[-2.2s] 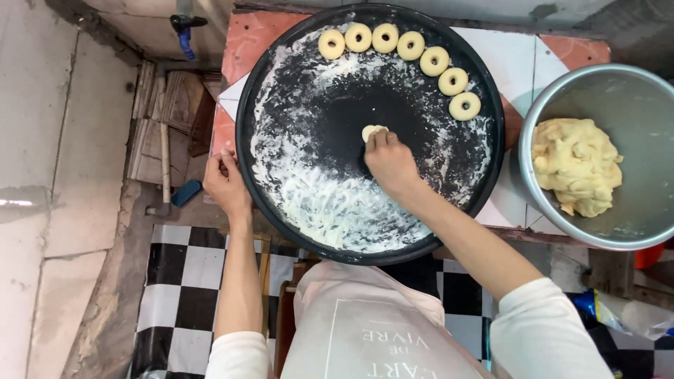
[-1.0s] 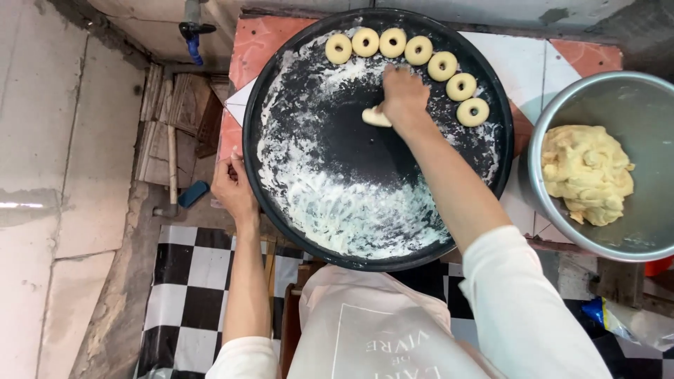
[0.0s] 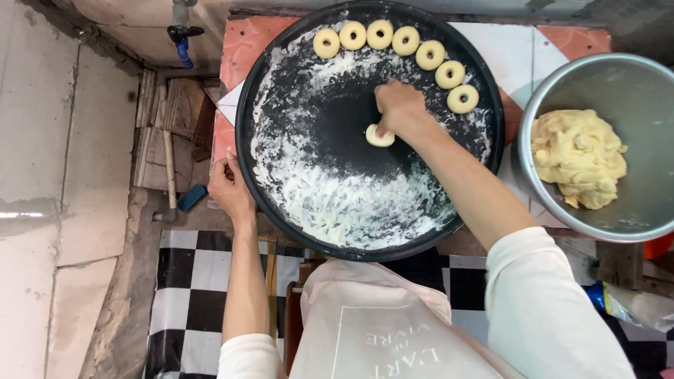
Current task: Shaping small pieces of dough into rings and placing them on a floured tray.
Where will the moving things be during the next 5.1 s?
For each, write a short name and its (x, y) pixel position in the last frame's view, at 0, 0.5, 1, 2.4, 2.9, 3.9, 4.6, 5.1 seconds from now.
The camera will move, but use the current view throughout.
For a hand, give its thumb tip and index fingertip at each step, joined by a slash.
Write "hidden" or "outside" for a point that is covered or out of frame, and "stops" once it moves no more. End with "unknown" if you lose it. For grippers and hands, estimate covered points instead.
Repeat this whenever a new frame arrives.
small piece of pale dough: (379, 136) (374, 131) (370, 124) (366, 121) (362, 120) (362, 132) (363, 129) (374, 130)
right hand: (378, 135)/(384, 109) (386, 157)/(373, 128) (379, 110)/(380, 112) (373, 139)/(368, 126) (371, 119)/(371, 109) (367, 132)/(363, 129) (358, 124)/(362, 117) (390, 149)/(386, 139)

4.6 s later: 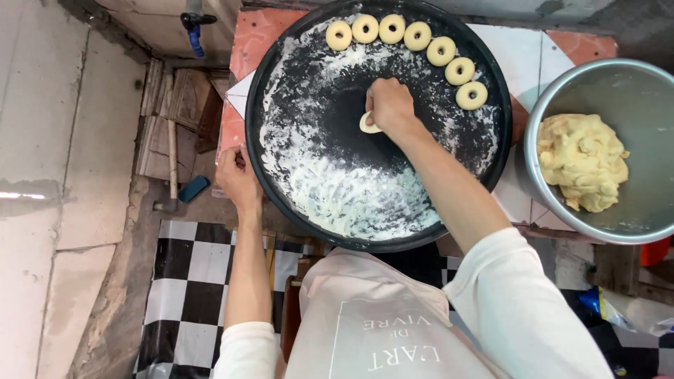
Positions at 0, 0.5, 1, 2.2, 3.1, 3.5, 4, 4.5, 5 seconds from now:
small piece of pale dough: (370, 123) (381, 123) (379, 126) (380, 113) (373, 121) (376, 124) (381, 128) (386, 137) (383, 122)
left hand: (242, 144)/(246, 152) (242, 143)/(246, 150) (243, 141)/(247, 149) (252, 151)/(252, 150) (253, 150)/(253, 151) (254, 151)/(253, 155) stops
right hand: (365, 118)/(369, 111) (397, 143)/(393, 133) (383, 120)/(379, 113) (381, 125)/(387, 119) (374, 117)/(380, 120) (387, 145)/(385, 141) (390, 129)/(386, 124) (387, 138)/(390, 96) (387, 138)/(384, 124)

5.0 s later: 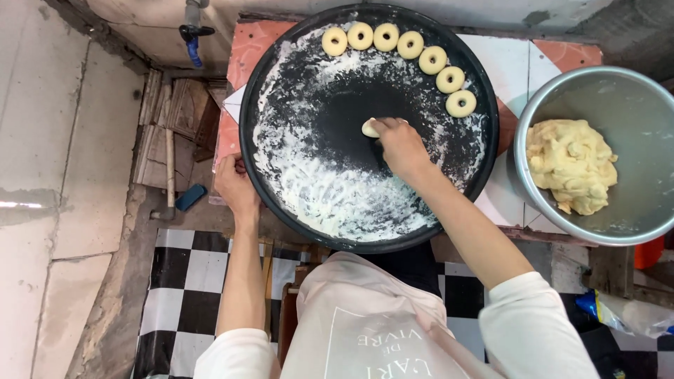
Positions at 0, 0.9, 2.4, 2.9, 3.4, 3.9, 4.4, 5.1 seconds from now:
small piece of pale dough: (372, 128) (373, 129) (406, 142) (399, 156) (408, 163) (404, 160) (402, 149) hidden
round black floured tray: (369, 128) (369, 128) (369, 128) (369, 128) (369, 128) (374, 144) (377, 141) (372, 138)
left hand: (250, 160)/(247, 159) (249, 160)/(249, 163) (248, 160)/(247, 162) (245, 156)/(246, 160) (224, 156)/(241, 157) (260, 165)/(239, 157) (261, 162)/(241, 156) (261, 111)/(254, 104)
right hand: (376, 143)/(372, 130) (382, 141)/(376, 132) (417, 106)/(395, 133) (410, 122)/(394, 145) (434, 124)/(411, 156) (414, 144)/(393, 139) (414, 130)/(396, 121) (324, 133)/(327, 105)

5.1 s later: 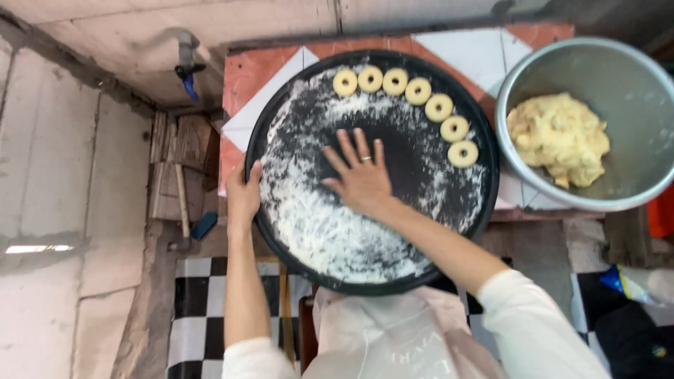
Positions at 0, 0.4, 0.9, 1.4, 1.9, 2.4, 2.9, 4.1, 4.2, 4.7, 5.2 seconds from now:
round black floured tray: (372, 173) (372, 166) (377, 164) stops
left hand: (258, 161)/(251, 151) (237, 160)/(235, 145) (236, 164)/(235, 152) (233, 163)/(238, 153) (234, 163)/(238, 154) (232, 163)/(235, 152) (238, 163)/(240, 152) (237, 168)/(242, 158) stops
right hand: (323, 180)/(324, 150) (335, 189)/(330, 149) (331, 189)/(327, 145) (339, 183)/(334, 146) (358, 173)/(343, 146) (361, 171)/(361, 131) (347, 156)/(353, 120) (343, 184)/(343, 146) (319, 197)/(313, 161) (354, 179)/(350, 145) (357, 176)/(358, 133)

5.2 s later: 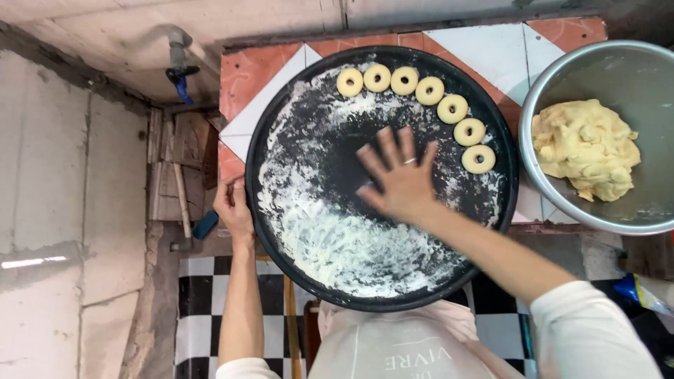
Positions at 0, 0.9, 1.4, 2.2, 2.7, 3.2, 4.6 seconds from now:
right hand: (360, 191)/(361, 146) (336, 143)/(349, 112) (310, 151)/(319, 112) (320, 201)/(315, 161) (310, 195)/(311, 157) (317, 173)/(326, 133) (341, 175)/(330, 144)

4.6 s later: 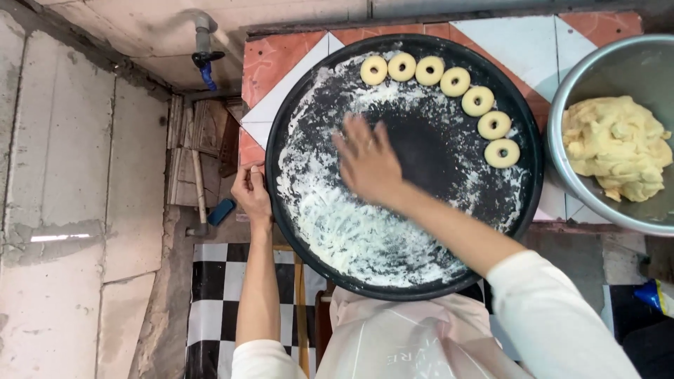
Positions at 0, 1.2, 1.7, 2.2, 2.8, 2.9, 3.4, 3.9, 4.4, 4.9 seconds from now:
round black floured tray: (404, 166) (404, 166) (404, 166) (404, 166) (404, 166) (404, 166) (404, 166) (402, 170) (388, 166) (382, 174)
left hand: (252, 167)/(262, 162) (254, 170)/(262, 161) (253, 170)/(262, 163) (255, 169)/(262, 162) (255, 168)/(265, 163) (255, 169)/(265, 164) (262, 166)/(262, 158) (458, 181)/(456, 127) (476, 185)/(470, 127) (479, 180)/(469, 119)
right hand: (362, 165)/(352, 134) (367, 184)/(370, 140) (358, 192)/(353, 151) (355, 189)/(348, 155) (354, 182)/(343, 165) (369, 154)/(354, 152) (439, 172)/(436, 161) (539, 208)/(568, 176) (510, 181)/(535, 158) (521, 201)/(543, 148)

